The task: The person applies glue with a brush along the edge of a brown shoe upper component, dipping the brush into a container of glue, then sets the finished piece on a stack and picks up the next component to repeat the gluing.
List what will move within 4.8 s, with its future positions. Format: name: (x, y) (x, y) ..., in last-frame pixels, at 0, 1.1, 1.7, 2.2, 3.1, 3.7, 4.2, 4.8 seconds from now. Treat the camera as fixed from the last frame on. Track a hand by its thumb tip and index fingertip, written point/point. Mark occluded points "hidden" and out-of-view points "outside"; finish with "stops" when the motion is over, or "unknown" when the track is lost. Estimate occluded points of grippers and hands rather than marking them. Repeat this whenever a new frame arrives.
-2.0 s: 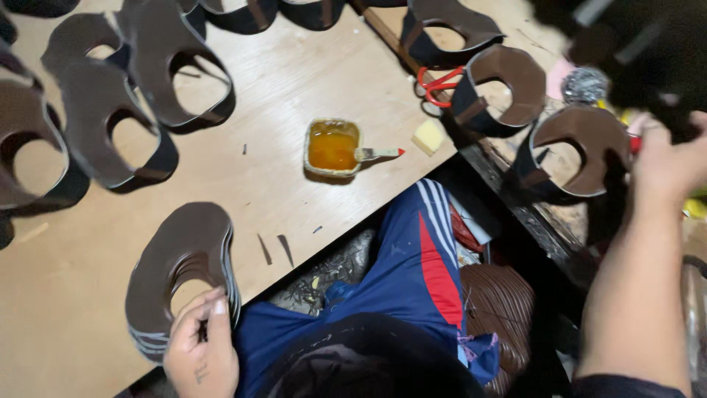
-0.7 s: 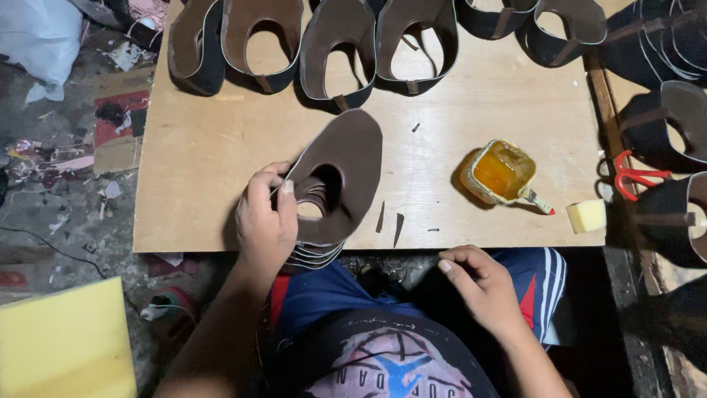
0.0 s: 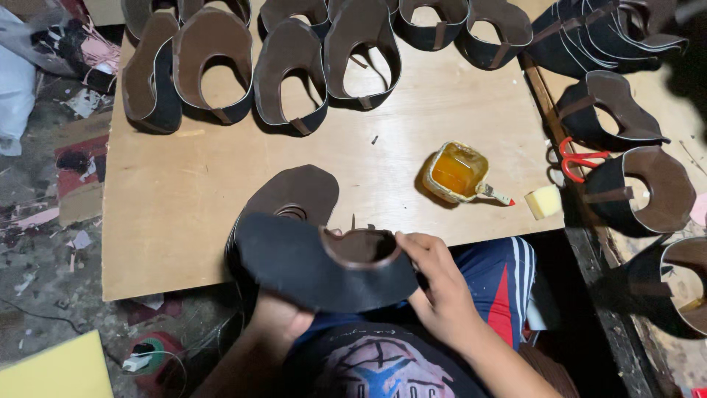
brown and black shoe upper: (324, 263) (408, 291) (390, 331) (369, 283) (366, 255) (357, 266) (369, 266) (358, 264)
glue brush with red-tipped cream handle: (493, 193) (493, 193) (493, 193) (493, 193) (492, 196) (521, 197) (476, 154) (490, 216)
left hand: (308, 241)/(321, 234) (403, 325)/(399, 251) (356, 331)/(375, 330) (314, 238)/(338, 240) (363, 275)/(379, 252) (340, 274)/(364, 268) (364, 272)/(380, 266) (355, 245)/(371, 239)
right hand: (403, 285)/(397, 236) (423, 302)/(432, 261) (435, 319)/(424, 311) (416, 288)/(401, 252) (509, 186)/(483, 198) (535, 186)/(515, 182) (467, 165)/(466, 156) (476, 213)/(467, 206)

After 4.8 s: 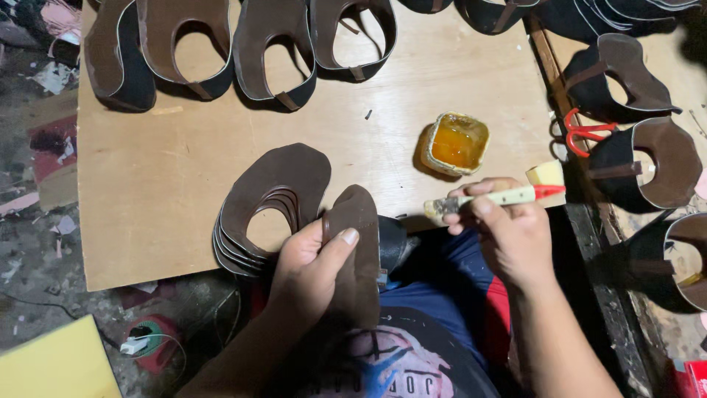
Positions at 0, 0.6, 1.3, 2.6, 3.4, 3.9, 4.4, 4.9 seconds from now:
brown and black shoe upper: (356, 256) (368, 264) (365, 258) (369, 232) (371, 217) (364, 211) (355, 211) (385, 215)
glue brush with red-tipped cream handle: (495, 199) (483, 226) (485, 252) (477, 262) (500, 270) (536, 168) (502, 139) (499, 218)
left hand: (351, 236)/(369, 229) (367, 247)/(384, 236) (371, 266)/(376, 226) (378, 240)/(365, 200) (382, 256)/(367, 193) (377, 269)/(370, 197) (360, 250)/(383, 232) (380, 263)/(402, 244)
right hand: (482, 198)/(473, 190) (448, 230)/(459, 211) (448, 261)/(457, 240) (438, 265)/(451, 254) (457, 266)/(472, 257) (513, 180)/(516, 166) (488, 146)/(496, 136) (483, 226)/(478, 209)

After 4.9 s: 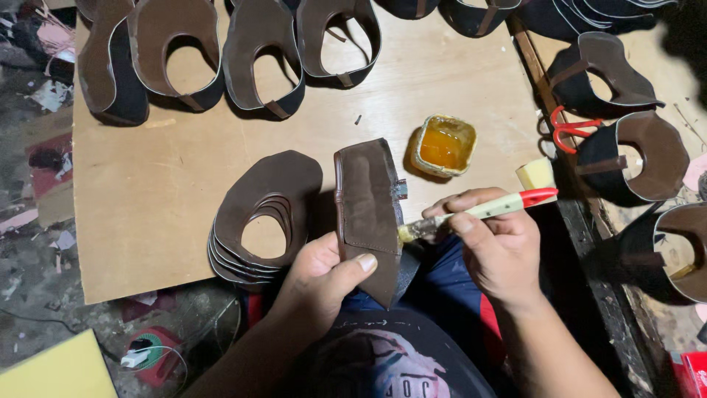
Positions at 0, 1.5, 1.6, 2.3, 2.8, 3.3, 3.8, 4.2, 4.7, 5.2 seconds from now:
brown and black shoe upper: (369, 216) (358, 226) (361, 229) (359, 230) (363, 235) (372, 244) (375, 250) (371, 255) (358, 246) (361, 252)
glue brush with red-tipped cream handle: (478, 213) (483, 250) (473, 247) (486, 249) (500, 248) (489, 240) (482, 196) (466, 143) (489, 205) (481, 235)
left hand: (366, 262)/(387, 243) (360, 242)/(380, 230) (361, 241)/(380, 229) (373, 251)/(379, 218) (383, 255)/(378, 208) (384, 249)/(390, 221) (385, 254)/(398, 225) (378, 264)/(390, 243) (365, 227)/(380, 218) (372, 238)/(384, 234)
right hand: (464, 222)/(460, 206) (448, 253)/(450, 239) (445, 253)/(448, 238) (451, 253)/(455, 238) (468, 253)/(472, 234) (461, 246)/(463, 229) (461, 199)/(460, 181) (451, 150)/(466, 137) (467, 205)/(457, 196) (447, 235)/(449, 221)

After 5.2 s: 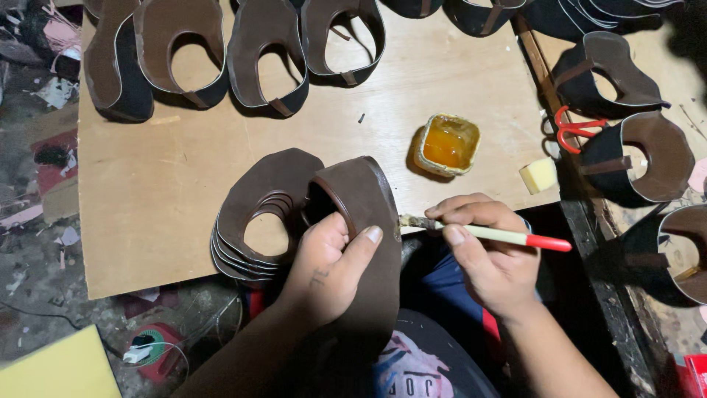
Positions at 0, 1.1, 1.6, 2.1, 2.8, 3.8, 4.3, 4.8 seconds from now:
brown and black shoe upper: (365, 249) (341, 211) (372, 253) (361, 245) (363, 256) (355, 249) (359, 242) (350, 236)
glue brush with red-tipped cream handle: (485, 232) (452, 235) (484, 249) (498, 263) (462, 244) (506, 252) (488, 150) (490, 160)
left hand: (376, 234)/(387, 231) (364, 224)/(361, 202) (382, 240)/(394, 241) (372, 240)/(387, 242) (391, 265)/(409, 258) (368, 251)/(383, 243) (373, 261)/(391, 252) (355, 249)/(372, 232)
right hand: (451, 233)/(453, 219) (427, 266)/(445, 220) (491, 254)/(460, 235) (478, 264)/(457, 249) (438, 269)/(459, 224) (484, 253)/(468, 234) (471, 157)/(476, 143) (467, 164)/(472, 155)

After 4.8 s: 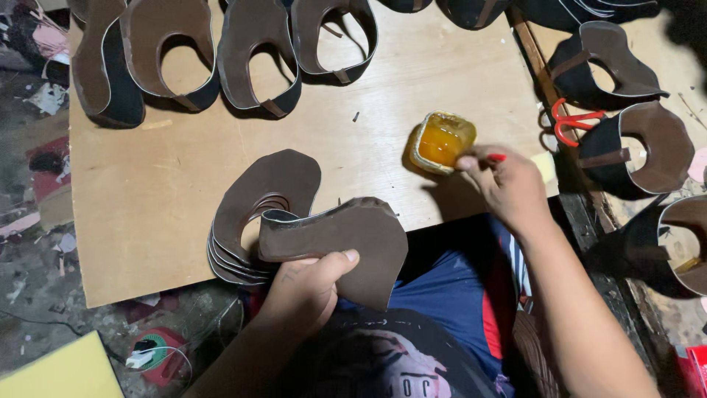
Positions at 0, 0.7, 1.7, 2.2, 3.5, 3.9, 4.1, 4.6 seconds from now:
brown and black shoe upper: (345, 241) (357, 254) (339, 239) (344, 232) (329, 232) (353, 267) (333, 244) (331, 226)
glue brush with red-tipped cream handle: (486, 158) (486, 223) (495, 244) (495, 238) (469, 266) (481, 143) (466, 135) (488, 149)
left hand: (350, 254)/(368, 236) (362, 267)/(381, 268) (347, 256)/(360, 231) (375, 258)/(391, 247) (354, 249)/(370, 258) (375, 299)/(387, 310) (353, 258)/(372, 268) (357, 258)/(376, 255)
right hand: (463, 162)/(468, 153) (442, 229)/(449, 219) (447, 252)/(450, 239) (469, 239)/(470, 217) (444, 262)/(437, 252) (472, 150)/(476, 138) (456, 147)/(460, 137) (470, 154)/(470, 142)

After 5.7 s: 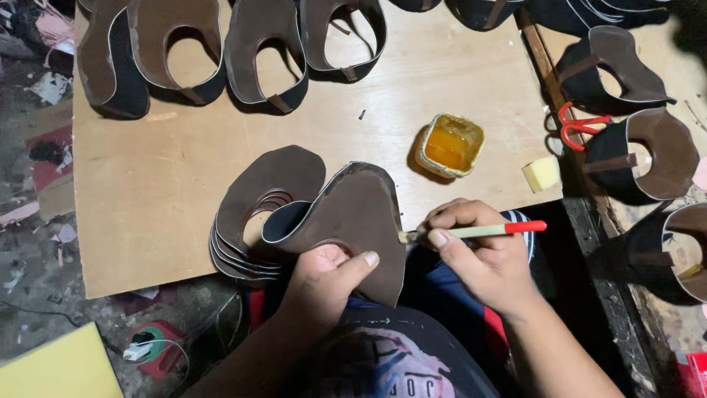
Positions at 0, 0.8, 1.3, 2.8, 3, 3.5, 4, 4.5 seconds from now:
brown and black shoe upper: (347, 227) (362, 238) (331, 212) (357, 209) (358, 214) (384, 235) (386, 207) (379, 213)
glue brush with red-tipped cream handle: (473, 232) (492, 232) (477, 251) (475, 259) (473, 268) (474, 247) (457, 223) (481, 251)
left hand: (372, 260)/(386, 251) (378, 267)/(390, 253) (359, 240)/(374, 232) (378, 236)/(386, 238) (372, 230)/(384, 219) (391, 258)/(406, 242) (392, 257)/(399, 231) (373, 246)/(389, 219)
right hand: (438, 234)/(439, 222) (452, 230)/(457, 213) (442, 257)/(444, 234) (454, 254)/(444, 240) (449, 257)/(439, 253) (449, 240)/(447, 220) (421, 261)/(457, 201) (472, 245)/(449, 230)

